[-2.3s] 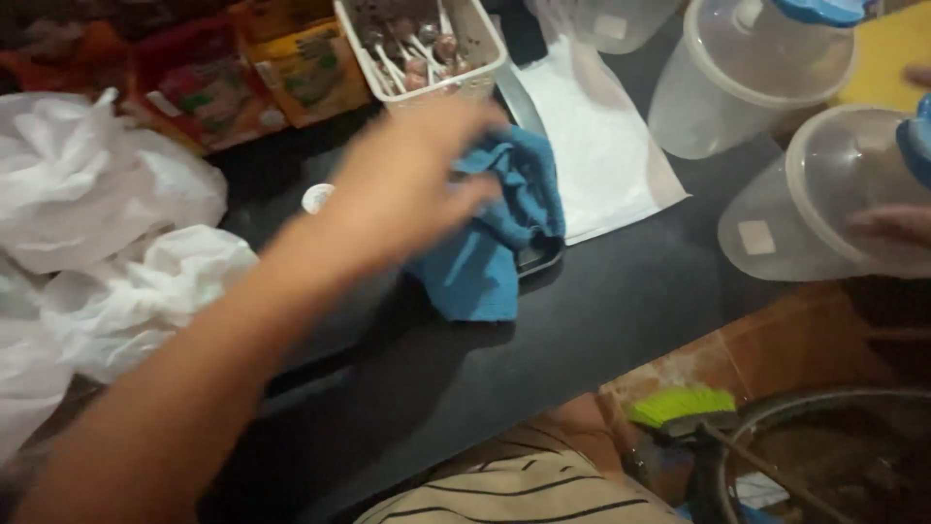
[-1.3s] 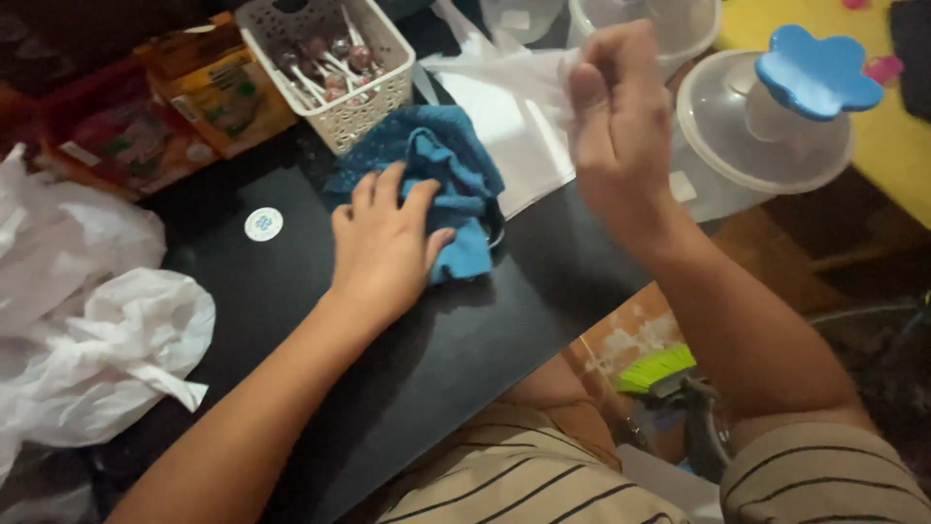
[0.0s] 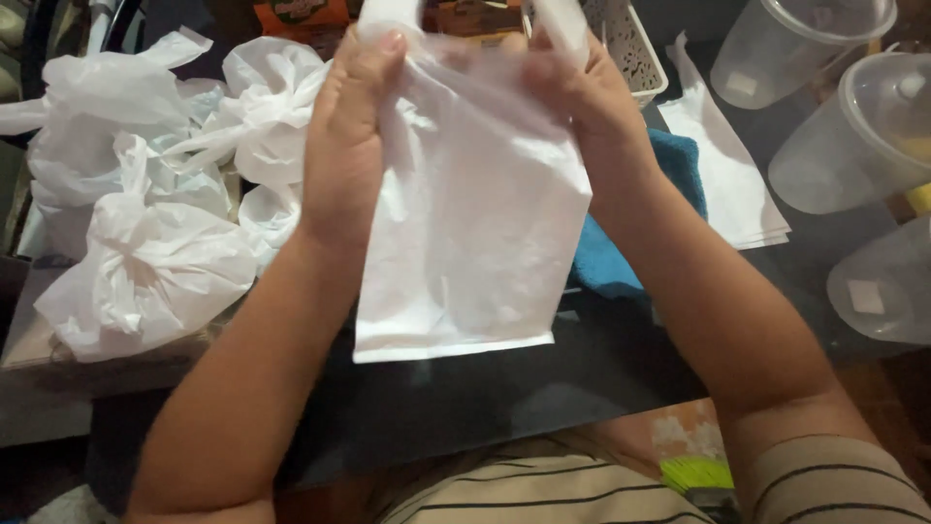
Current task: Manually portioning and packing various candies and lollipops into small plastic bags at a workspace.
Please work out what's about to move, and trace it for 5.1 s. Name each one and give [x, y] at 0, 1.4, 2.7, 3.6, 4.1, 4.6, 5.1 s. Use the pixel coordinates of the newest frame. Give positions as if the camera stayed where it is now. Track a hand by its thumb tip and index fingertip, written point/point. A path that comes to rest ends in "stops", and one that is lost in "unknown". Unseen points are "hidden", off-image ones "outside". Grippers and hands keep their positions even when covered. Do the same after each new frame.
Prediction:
white plastic bag: [465, 204] [499, 146] [463, 211] [471, 203] [465, 198] stops
green-wrapped lollipop: hidden hidden hidden hidden hidden [595, 10] [478, 177]
left hand: [394, 42]/[407, 36] [394, 182]/[441, 172] [441, 248]/[429, 195] [455, 227]/[445, 210] [427, 278]/[427, 210] [409, 246]/[424, 246] [425, 246]/[425, 247]
right hand: [532, 65]/[535, 63] [566, 176]/[550, 161] [491, 235]/[499, 193] [513, 232]/[531, 221] [618, 56]/[581, 41] [612, 31]/[601, 6] [533, 86]/[526, 85]

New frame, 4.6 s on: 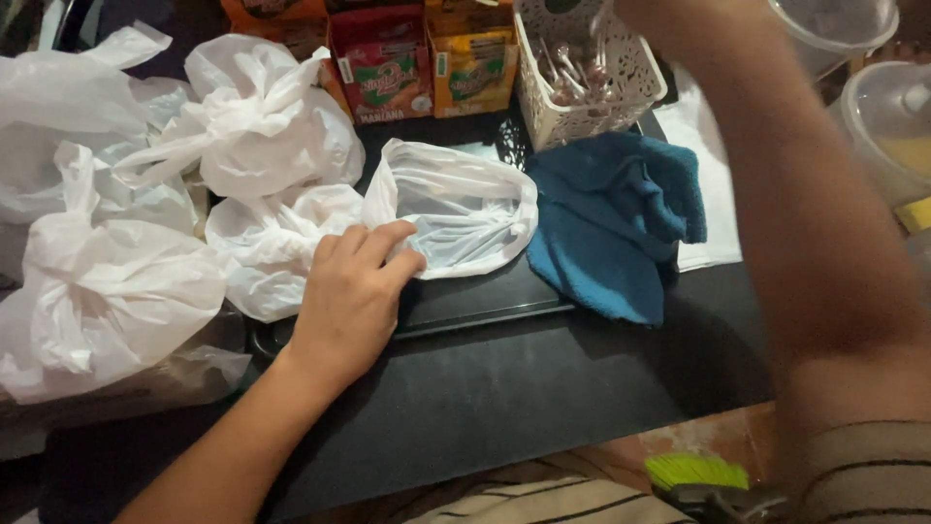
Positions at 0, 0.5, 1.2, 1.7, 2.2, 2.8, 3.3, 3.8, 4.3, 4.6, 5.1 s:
green-wrapped lollipop: [601, 20] [468, 200] stops
red-brown wrapped lollipop: hidden hidden [448, 195] [421, 226] stops
red-brown wrapped lollipop: hidden hidden hidden hidden hidden [486, 145] [479, 243] stops
left hand: [395, 267]/[412, 266] [413, 268]/[413, 269] [411, 268]/[409, 267] [398, 287]/[445, 251] [421, 292]/[431, 244] [413, 286]/[414, 243] [411, 279]/[417, 261] [409, 276]/[417, 260] [406, 277]/[422, 259] [407, 276]/[421, 259] [412, 281]/[422, 267]
right hand: [614, 39]/[602, 11] [527, 93]/[520, 92] [505, 182]/[496, 173] [560, 97]/[566, 78] [574, 96]/[575, 85] [513, 160]/[492, 152] [573, 71]/[533, 61] [580, 92]/[565, 100] [574, 61]/[570, 57] [522, 56]/[530, 54] [523, 89]/[506, 91]

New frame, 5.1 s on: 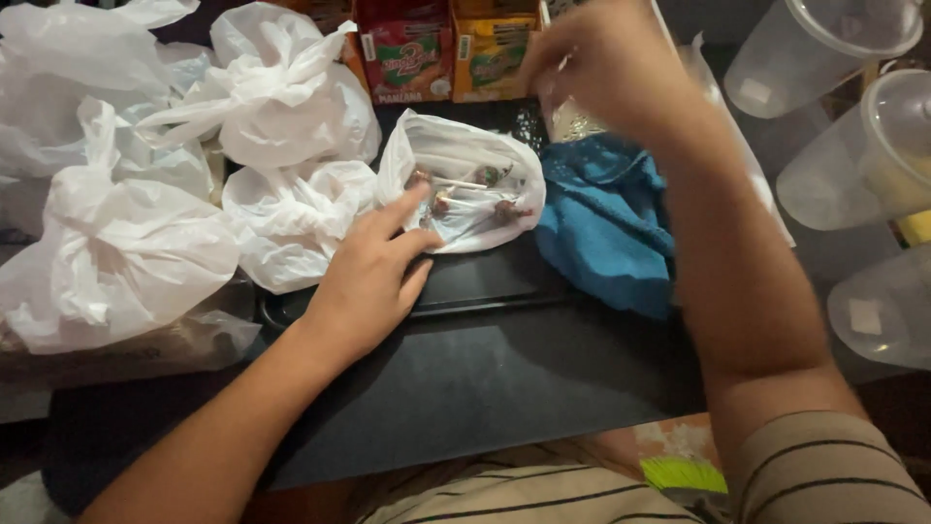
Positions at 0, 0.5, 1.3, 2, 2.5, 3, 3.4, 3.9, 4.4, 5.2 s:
brown and green wrapped lollipop: hidden hidden hidden [565, 32] [446, 223] stops
dark green wrapped lollipop: hidden hidden hidden hidden hidden [532, 88] [445, 170] stops
left hand: [427, 260]/[437, 246] [430, 261]/[444, 242] [405, 250]/[451, 202] [418, 245]/[415, 228] [383, 239]/[414, 217] [400, 238]/[408, 232] [400, 238]/[409, 232] [401, 236]/[413, 231] [402, 239]/[410, 230] [412, 257]/[438, 232]
right hand: [548, 74]/[531, 76] [592, 67]/[581, 56] [599, 76]/[585, 45] [571, 59]/[568, 48] [592, 23]/[599, 11] [562, 105]/[555, 95] [606, 51]/[602, 29] [594, 85]/[575, 50] [602, 31]/[593, 4] [595, 74]/[573, 65]

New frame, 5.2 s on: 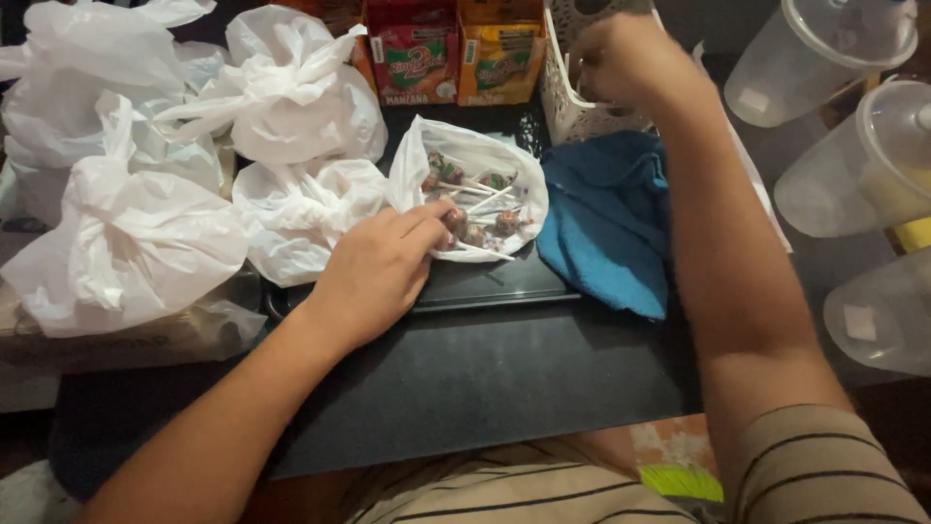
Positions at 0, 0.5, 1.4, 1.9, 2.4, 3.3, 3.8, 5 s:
red wrapped lollipop: hidden [624, 16] [504, 199] stops
brown wrapped lollipop: hidden hidden hidden hidden hidden hidden [504, 149] [472, 201]
left hand: [415, 255]/[442, 230] [414, 249]/[425, 230] [416, 240]/[421, 235] [414, 237]/[421, 230] [407, 241]/[412, 222] [418, 252]/[421, 229] [414, 247]/[420, 229] [412, 240]/[418, 240]
right hand: [597, 81]/[576, 72] [630, 29]/[616, 16] [608, 71]/[602, 32] [600, 80]/[573, 74] [468, 165]/[442, 188] [586, 91]/[576, 88] [502, 108]/[488, 126] [606, 96]/[581, 95]

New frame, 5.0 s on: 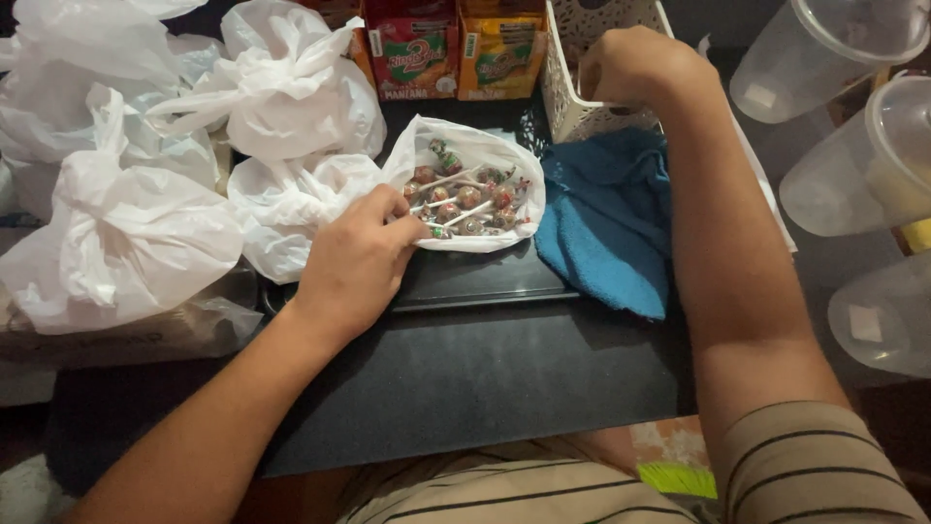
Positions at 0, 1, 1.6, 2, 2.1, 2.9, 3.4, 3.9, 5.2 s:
white plastic bag: [464, 186] [450, 185] [453, 185] [463, 196] [467, 206] [491, 199] hidden [523, 259] [374, 159]
left hand: [408, 238]/[415, 237] [406, 239]/[413, 230] [406, 239]/[416, 228] [422, 226]/[412, 241] [433, 232]/[426, 248] [323, 173]/[221, 176] [594, 164]/[559, 171] [510, 124]/[481, 114] [379, 89]/[346, 80]
right hand: [609, 93]/[583, 91] [631, 59]/[617, 60] [628, 97]/[628, 85] [572, 150]/[554, 136] [524, 195]/[503, 171] [575, 118]/[590, 103] [609, 123]/[615, 76] [508, 111]/[499, 57] [572, 174]/[551, 133]

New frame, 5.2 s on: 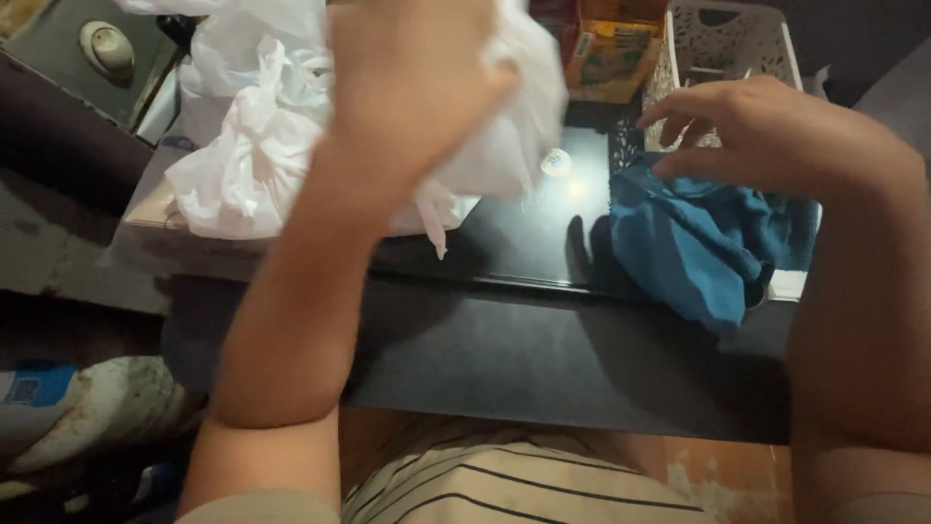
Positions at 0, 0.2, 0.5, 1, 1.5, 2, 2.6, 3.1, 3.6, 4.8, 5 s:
white plastic bag: [502, 116] [420, 108] [417, 125] hidden hidden hidden [383, 89] stops
white plastic bag: [788, 284] [788, 284] [788, 284] [788, 284] [896, 195] [895, 231] [754, 228] [574, 139] [598, 134] [579, 171] [694, 172]
left hand: [498, 67]/[468, 56] [416, 61]/[386, 45] [434, 132]/[383, 74] [563, 191]/[553, 118] [547, 194]/[557, 121] [577, 219]/[576, 160] [696, 152]/[705, 116] [590, 13]/[581, 25] outside outside/[500, 9] [580, 111]/[555, 114]
right hand: [662, 173]/[646, 133] [669, 167]/[653, 122] [757, 144]/[747, 77] [829, 256]/[828, 240] [862, 247]/[852, 253] [902, 217]/[892, 230] [560, 345]/[601, 341] [630, 112]/[672, 79] [689, 59]/[664, 43] [734, 99]/[699, 96] [769, 65]/[734, 59]

